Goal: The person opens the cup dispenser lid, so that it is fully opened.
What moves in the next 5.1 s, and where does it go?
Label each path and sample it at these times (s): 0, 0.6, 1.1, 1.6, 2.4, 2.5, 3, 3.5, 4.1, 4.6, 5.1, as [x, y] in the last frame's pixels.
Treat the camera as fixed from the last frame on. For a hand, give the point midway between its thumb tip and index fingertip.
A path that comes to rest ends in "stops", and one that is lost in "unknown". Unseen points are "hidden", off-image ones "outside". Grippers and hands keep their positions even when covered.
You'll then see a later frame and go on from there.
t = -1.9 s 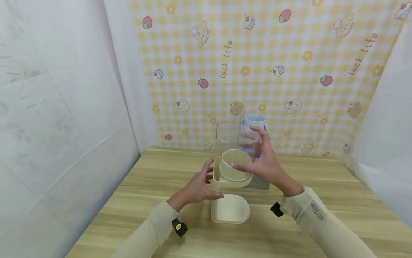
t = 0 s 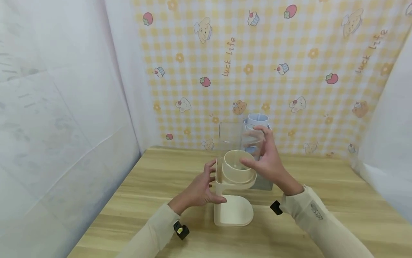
clear plastic dispenser lid: [239, 150] [242, 151] [241, 151] [242, 151] [242, 150] [242, 150] [243, 150] [243, 147] [262, 143] [285, 166] [292, 177]
right hand: [246, 144] [246, 150] [246, 147] [248, 143] [247, 141] [248, 143] [248, 138] [250, 141] [274, 132] [299, 153] [310, 165]

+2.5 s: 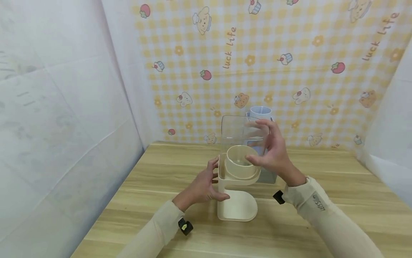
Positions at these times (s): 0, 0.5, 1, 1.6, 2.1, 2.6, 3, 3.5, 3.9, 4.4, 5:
cream cup dispenser stand: [238, 182] [238, 182] [238, 182] [237, 182] [238, 182] [237, 181] [232, 181] [229, 176] [228, 173] [227, 171] [226, 164]
clear plastic dispenser lid: [243, 144] [244, 144] [244, 141] [264, 137] [287, 160] [294, 171] [288, 179] [282, 189] [275, 189] [269, 196] [260, 199]
left hand: [224, 176] [224, 177] [224, 176] [224, 177] [222, 175] [225, 180] [216, 176] [213, 165] [219, 160] [219, 159] [221, 154]
right hand: [250, 137] [250, 132] [252, 135] [277, 125] [302, 147] [313, 159] [307, 167] [300, 175] [288, 176] [280, 182] [269, 186]

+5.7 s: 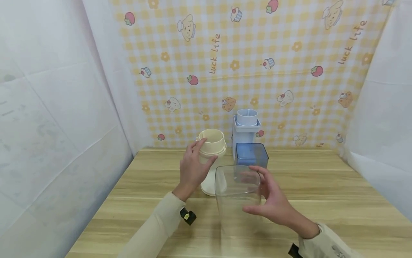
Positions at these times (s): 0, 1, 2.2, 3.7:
cream cup dispenser stand: [212, 161] [209, 145] [210, 138] [209, 136]
clear plastic dispenser lid: [239, 200] [222, 184] [214, 169] [210, 161]
left hand: [210, 148] [205, 132] [205, 125] [197, 124]
right hand: [245, 187] [228, 175] [216, 160] [217, 153]

